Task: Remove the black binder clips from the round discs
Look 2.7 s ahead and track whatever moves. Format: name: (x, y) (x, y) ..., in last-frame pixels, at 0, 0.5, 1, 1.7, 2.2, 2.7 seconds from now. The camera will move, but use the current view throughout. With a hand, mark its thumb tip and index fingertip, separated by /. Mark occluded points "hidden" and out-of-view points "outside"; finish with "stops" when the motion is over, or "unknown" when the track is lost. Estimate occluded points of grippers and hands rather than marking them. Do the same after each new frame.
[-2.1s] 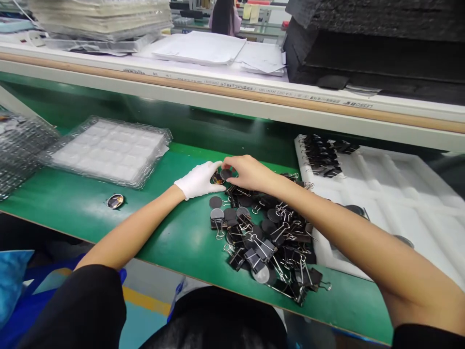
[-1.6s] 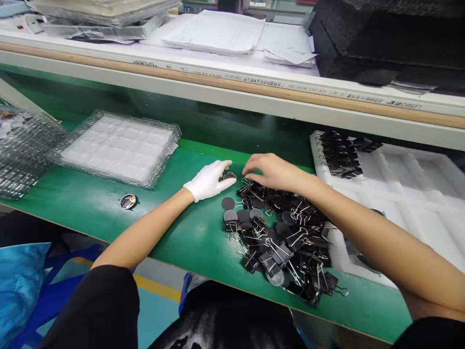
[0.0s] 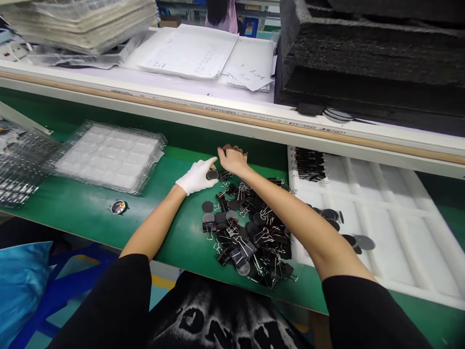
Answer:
black binder clip: (225, 174) (226, 177) (224, 178) (211, 177) (200, 177) (204, 177)
black binder clip: hidden hidden hidden (231, 177) (221, 175) (222, 177)
left hand: (216, 179)/(219, 160) (216, 183)/(216, 160) (220, 184)/(219, 159) (213, 182)/(212, 159) (206, 188)/(203, 171) (212, 185)/(206, 174)
right hand: (219, 149)/(222, 153) (224, 151)/(225, 152) (226, 152)/(227, 153) (227, 182)/(219, 180) (223, 171)/(225, 173) (219, 151)/(221, 152)

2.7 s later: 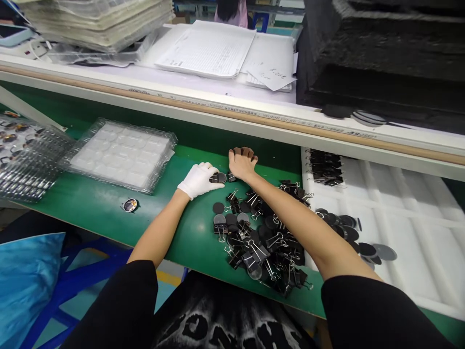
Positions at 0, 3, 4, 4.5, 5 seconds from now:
left hand: (222, 185)/(216, 174) (224, 160)/(227, 168) stops
right hand: (231, 151)/(232, 152) (390, 155)/(399, 148) (374, 156)/(377, 149) (362, 154)/(357, 155) (333, 168)/(340, 169)

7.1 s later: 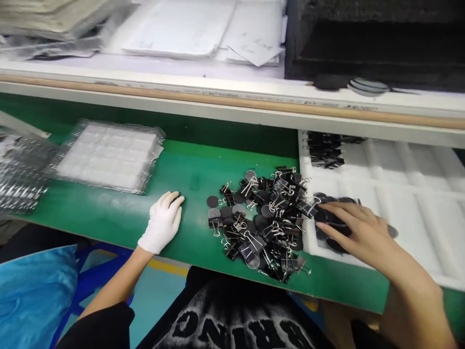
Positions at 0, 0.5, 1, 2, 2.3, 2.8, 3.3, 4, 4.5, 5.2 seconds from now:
round metal watch case: (178, 189) (212, 178) (208, 179) (219, 170) (219, 171) (221, 172) (221, 171) (210, 172) stops
black round disc: hidden hidden (347, 210) (221, 168) (221, 169) (221, 170) (221, 168) (211, 170) stops
black binder clip: hidden hidden hidden hidden hidden (211, 170) (199, 171) stops
left hand: (179, 208)/(182, 198) (211, 186)/(218, 168) (210, 184)/(208, 167) (221, 176)/(224, 155) (231, 187)/(224, 184) (209, 165)/(209, 165) (197, 152)/(198, 149) (195, 143)/(191, 147) stops
right hand: (320, 223)/(317, 208) (330, 218)/(333, 200) (342, 216)/(350, 203) (233, 174)/(219, 177) (239, 173)/(223, 177) (240, 171)/(228, 166) (225, 178)/(218, 172) (212, 178)/(209, 176) (209, 181)/(209, 159) (209, 178)/(208, 168)

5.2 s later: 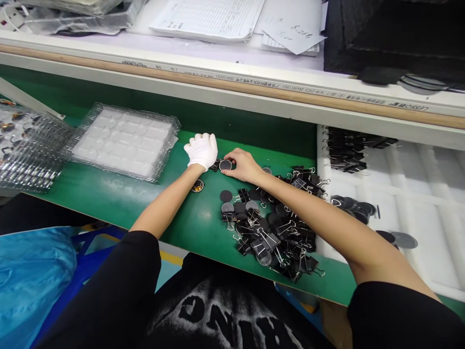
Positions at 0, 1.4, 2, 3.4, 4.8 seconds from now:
round metal watch case: (225, 167) (222, 167) (222, 166) (229, 172) (233, 176)
black round disc: (225, 165) (222, 164) (222, 164) (229, 170) (233, 174)
black binder clip: (215, 166) (215, 165) (215, 165) (222, 172) (225, 176)
black binder clip: hidden (246, 195) (234, 171) (238, 170) (241, 174)
left hand: (212, 136)/(209, 140) (217, 139)/(217, 138) (222, 174)/(218, 160) (228, 180)/(220, 168) (220, 161)/(221, 174)
right hand: (223, 172)/(223, 162) (247, 203)/(237, 199) (232, 166)/(243, 172) (247, 142)/(249, 143) (242, 179)/(241, 173)

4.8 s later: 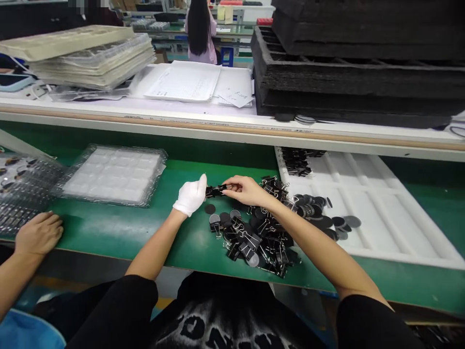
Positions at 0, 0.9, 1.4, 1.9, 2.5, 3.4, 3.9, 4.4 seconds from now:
round metal watch case: (217, 191) (304, 173) hidden hidden hidden hidden hidden hidden
black round disc: (217, 189) (305, 171) hidden hidden hidden hidden hidden hidden
black binder clip: (210, 192) (295, 174) (318, 154) (315, 155) (311, 155) hidden hidden hidden
black binder clip: (222, 188) (314, 171) (331, 155) (327, 155) (323, 156) hidden hidden hidden
round metal watch case: (186, 202) (186, 202) (186, 202) (186, 202) (187, 201) (217, 185) (222, 184) (223, 182)
left hand: (204, 180)/(207, 191) (198, 182)/(198, 177) (179, 197)/(176, 182) (180, 197)/(176, 184) (183, 197)/(177, 185) (223, 193)/(218, 183) (223, 190)/(225, 180) (225, 188)/(228, 176)
right hand: (223, 191)/(222, 187) (315, 171)/(310, 166) (331, 150)/(331, 155) unknown

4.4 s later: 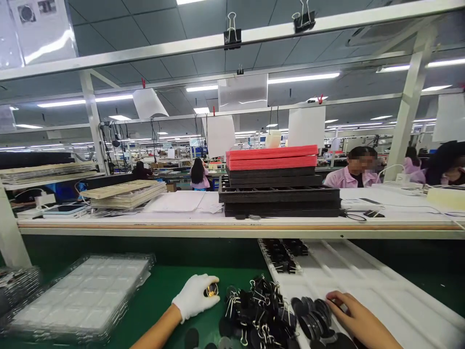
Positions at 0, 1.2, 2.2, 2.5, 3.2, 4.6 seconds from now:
round metal watch case: (212, 290) (202, 271) (219, 272) (234, 276) (246, 286) (246, 297)
black round disc: hidden (344, 300) (236, 279) (236, 269) (245, 280) (245, 292)
left hand: (216, 300)/(219, 283) (209, 274)/(207, 262) (218, 268)/(223, 264) (235, 267)/(240, 267) (236, 271)/(240, 266) (236, 297)/(220, 289)
right hand: (326, 298)/(331, 303) (334, 297)/(336, 291) (236, 278)/(237, 276) (245, 274)/(238, 274) (239, 281)/(243, 277) (241, 296)/(238, 294)

